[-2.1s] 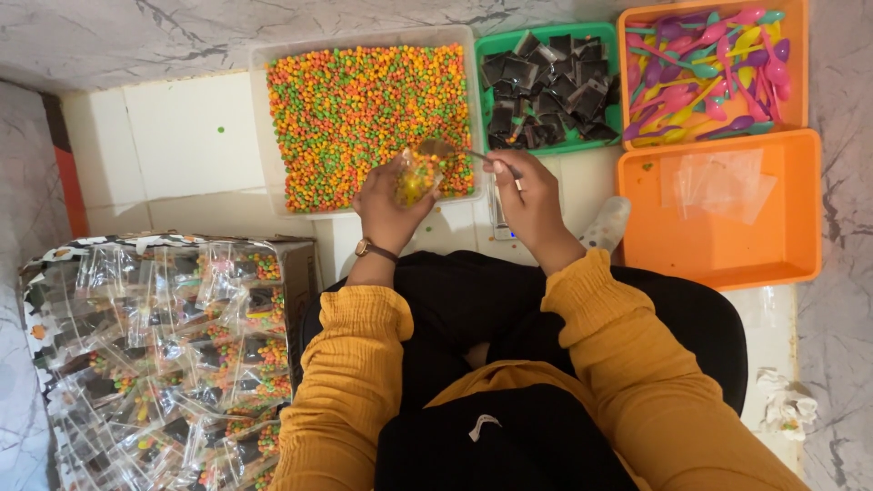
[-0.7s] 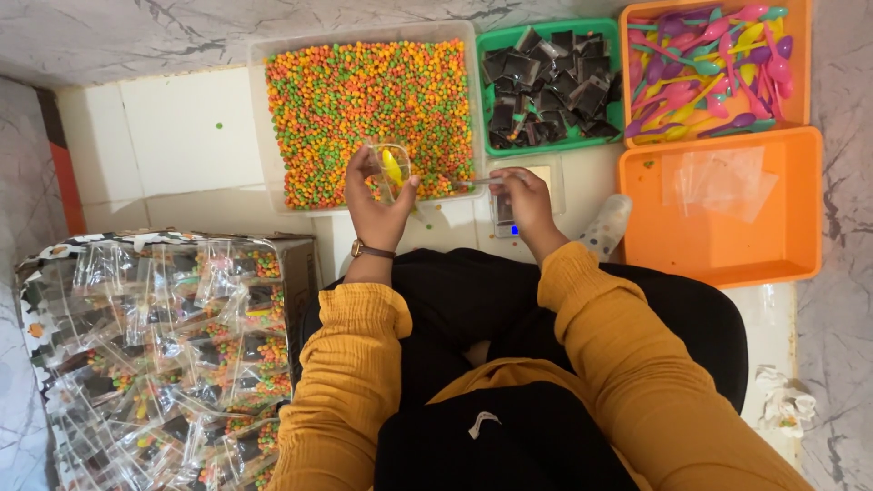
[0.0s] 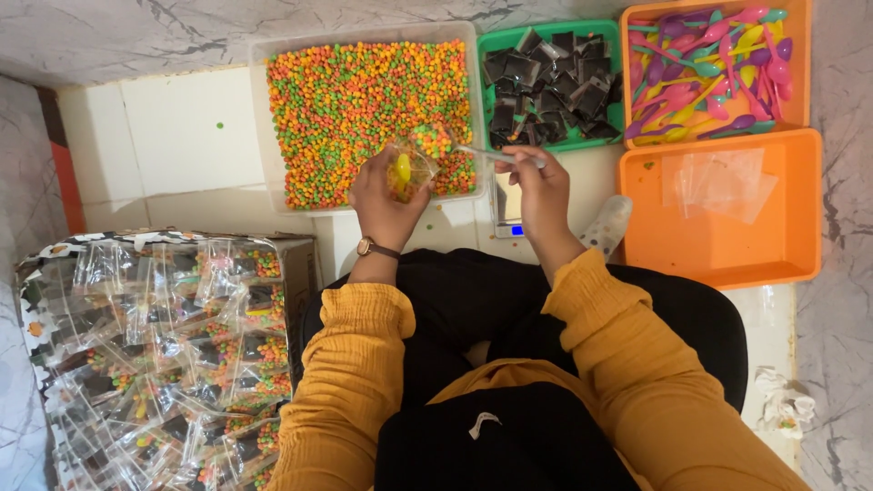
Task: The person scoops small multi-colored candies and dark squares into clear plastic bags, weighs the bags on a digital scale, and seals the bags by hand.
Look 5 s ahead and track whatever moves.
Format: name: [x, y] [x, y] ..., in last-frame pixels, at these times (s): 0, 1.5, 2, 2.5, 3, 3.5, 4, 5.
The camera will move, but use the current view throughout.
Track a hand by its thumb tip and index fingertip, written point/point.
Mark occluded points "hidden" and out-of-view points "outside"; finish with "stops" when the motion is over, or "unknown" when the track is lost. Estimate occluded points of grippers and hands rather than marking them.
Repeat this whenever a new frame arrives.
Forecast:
clear zip bag with candies and yellow spoon: [406, 175] [386, 170] [392, 171] [410, 176] [388, 170] [388, 171] [405, 173] [392, 174]
metal spoon: [467, 150] [476, 165] [473, 175] [474, 152] [485, 143] [469, 176] [489, 159] [476, 176]
left hand: [430, 186]/[393, 148] [413, 174]/[355, 141] [424, 180]/[369, 141] [438, 188]/[394, 145] [412, 178]/[360, 146] [416, 175]/[360, 142] [430, 183]/[387, 144] [419, 177]/[364, 148]
right hand: [518, 159]/[505, 151] [499, 171]/[492, 163] [512, 177]/[500, 171] [523, 159]/[512, 151] [529, 155]/[519, 145] [492, 178]/[484, 170] [532, 159]/[519, 152] [499, 182]/[492, 172]

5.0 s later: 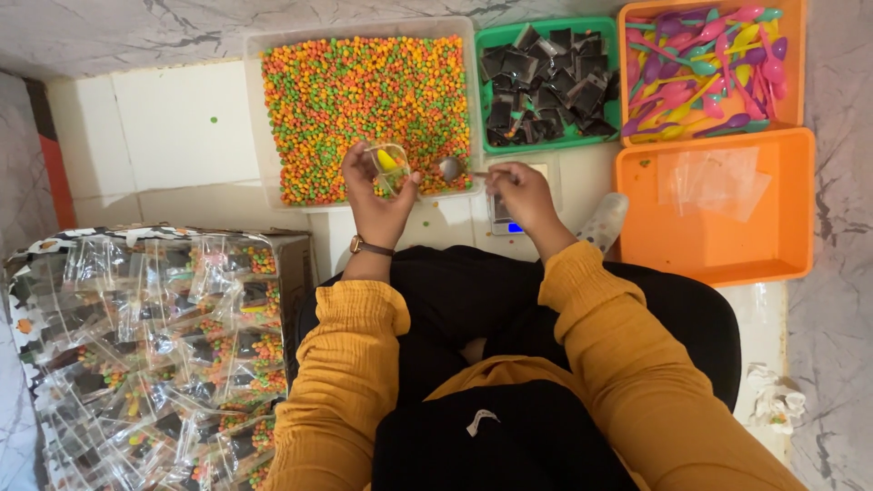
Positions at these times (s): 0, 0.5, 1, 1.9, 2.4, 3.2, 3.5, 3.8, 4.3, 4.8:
clear zip bag with candies and yellow spoon: [389, 170] [444, 191] [452, 203] [548, 183] [535, 186] [535, 186] [535, 186] [530, 187] [504, 233] [459, 225]
metal spoon: [473, 173] hidden hidden [458, 184] stops
left hand: [417, 174]/[361, 143] [463, 215]/[444, 158] [479, 241]/[451, 162] [390, 252]/[333, 211] [343, 231]/[307, 207] [427, 270]/[405, 225] [437, 269]/[422, 227] [436, 272]/[427, 240] [513, 289]/[458, 211] [484, 250]/[432, 186]
right hand: [496, 179]/[490, 169] [448, 205]/[445, 167] [462, 204]/[462, 185] [580, 176]/[590, 163] [626, 162]/[632, 151] [588, 195]/[593, 176] [572, 197]/[583, 178] [566, 184]/[569, 180] [506, 243]/[513, 245] [543, 123]/[546, 112]

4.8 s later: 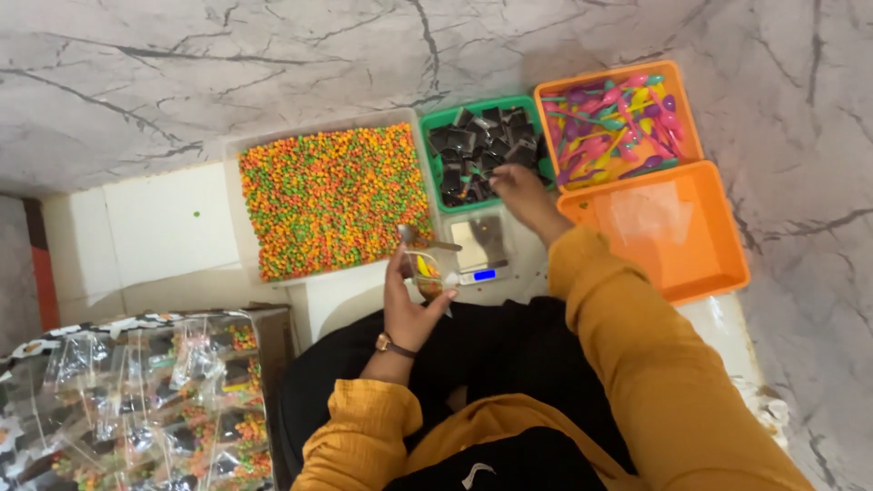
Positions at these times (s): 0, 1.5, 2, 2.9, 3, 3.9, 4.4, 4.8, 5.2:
clear zip bag with candies and yellow spoon: [428, 276] [449, 305] [486, 416] outside outside outside outside outside outside
dark square sachet: [499, 181] [497, 276] [516, 389] [523, 467] [533, 490] outside outside outside outside
left hand: [455, 296]/[400, 245] [480, 323]/[443, 272] [519, 415]/[480, 360] outside/[533, 448] outside/[532, 452] [572, 487]/[526, 439] outside/[529, 447] outside/[535, 452] outside/[531, 457]
right hand: [491, 182]/[493, 173] [519, 266]/[509, 257] [530, 367]/[527, 378] [533, 457]/[536, 450] [538, 479]/[536, 468] outside outside outside outside

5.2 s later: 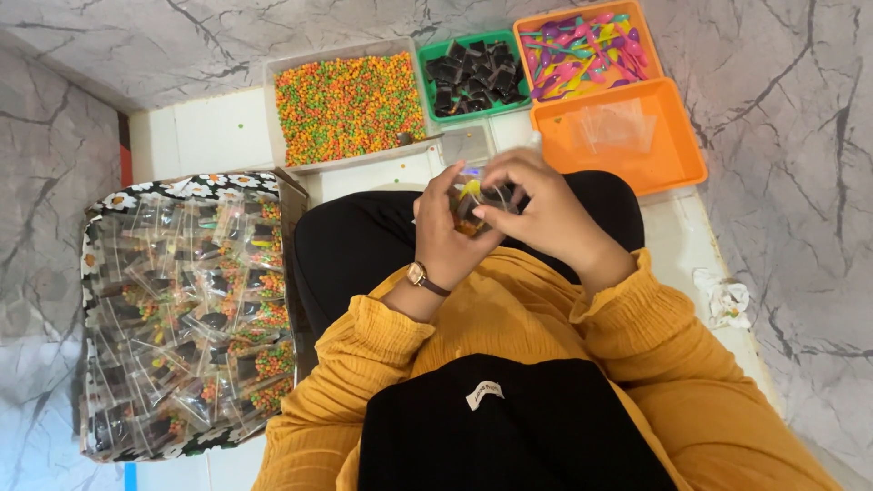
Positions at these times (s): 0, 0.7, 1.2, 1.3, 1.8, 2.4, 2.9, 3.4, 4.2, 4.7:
clear zip bag with candies and yellow spoon: [477, 206] [478, 234] [477, 233] [478, 233] [478, 232] [481, 228] [479, 227] [483, 230] [483, 222] [483, 215]
dark square sachet: [476, 207] [484, 225] [480, 225] [480, 225] [482, 224] [489, 217] [483, 216] [489, 221] [488, 212] [489, 208]
left hand: [506, 220]/[460, 162] [478, 208]/[477, 199] [477, 206]/[478, 205] [477, 206]/[477, 205] [473, 206]/[475, 205] [468, 203]/[467, 198] [457, 197]/[457, 194] [470, 205]/[469, 201] [461, 200]/[459, 190] [500, 244]/[486, 216]
right hand: [483, 212]/[483, 191] [493, 208]/[488, 206] [487, 209]/[485, 212] [488, 209]/[486, 211] [491, 210]/[489, 210] [509, 202]/[509, 200] [514, 203]/[517, 198] [496, 203]/[496, 205] [519, 191]/[519, 192] [515, 194]/[516, 187]

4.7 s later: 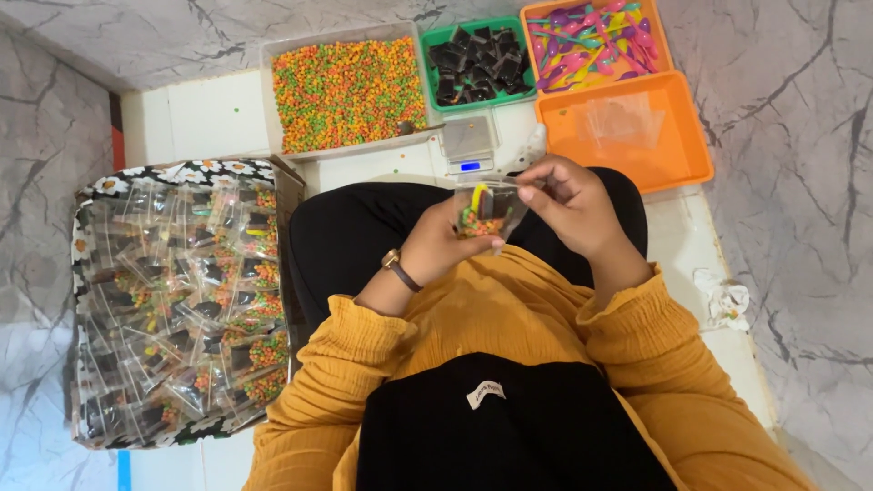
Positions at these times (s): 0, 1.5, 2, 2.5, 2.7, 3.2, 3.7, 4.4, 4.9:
clear zip bag with candies and yellow spoon: [487, 210] [242, 326] hidden hidden hidden hidden hidden hidden hidden
empty clear zip bag: hidden hidden hidden hidden hidden hidden hidden [630, 125] [619, 155]
left hand: [504, 241]/[490, 211] [232, 333]/[211, 327] [309, 357]/[313, 332] [307, 365]/[301, 345] [278, 337]/[278, 329] [298, 202]/[300, 199] [338, 172]/[341, 173] stops
right hand: [522, 189]/[523, 182] [541, 148]/[537, 130] [559, 140]/[559, 131] [626, 129]/[628, 127] [665, 141]/[669, 126] [697, 164]/[694, 161] [637, 156]/[642, 153] [627, 127]/[647, 125] [626, 135]/[647, 139]

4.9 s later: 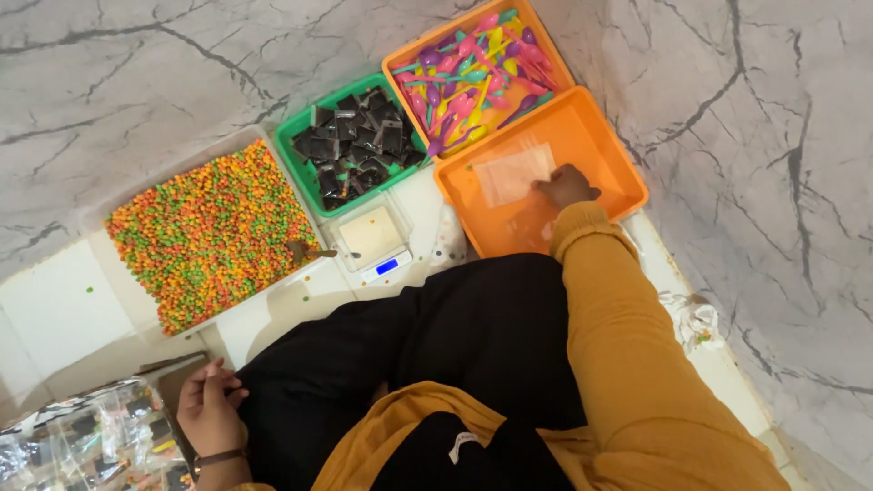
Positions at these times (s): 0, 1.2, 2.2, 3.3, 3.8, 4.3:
empty clear zip bag: [535, 207] [415, 339] outside outside outside outside
left hand: [211, 366]/[219, 365] outside/[311, 374] [412, 490]/[343, 482] [424, 482]/[361, 469] [407, 459]/[366, 451] outside/[390, 458]
right hand: [536, 181]/[560, 186] [448, 351]/[447, 328] outside/[386, 489] [416, 475]/[405, 465] [407, 484]/[412, 481] outside

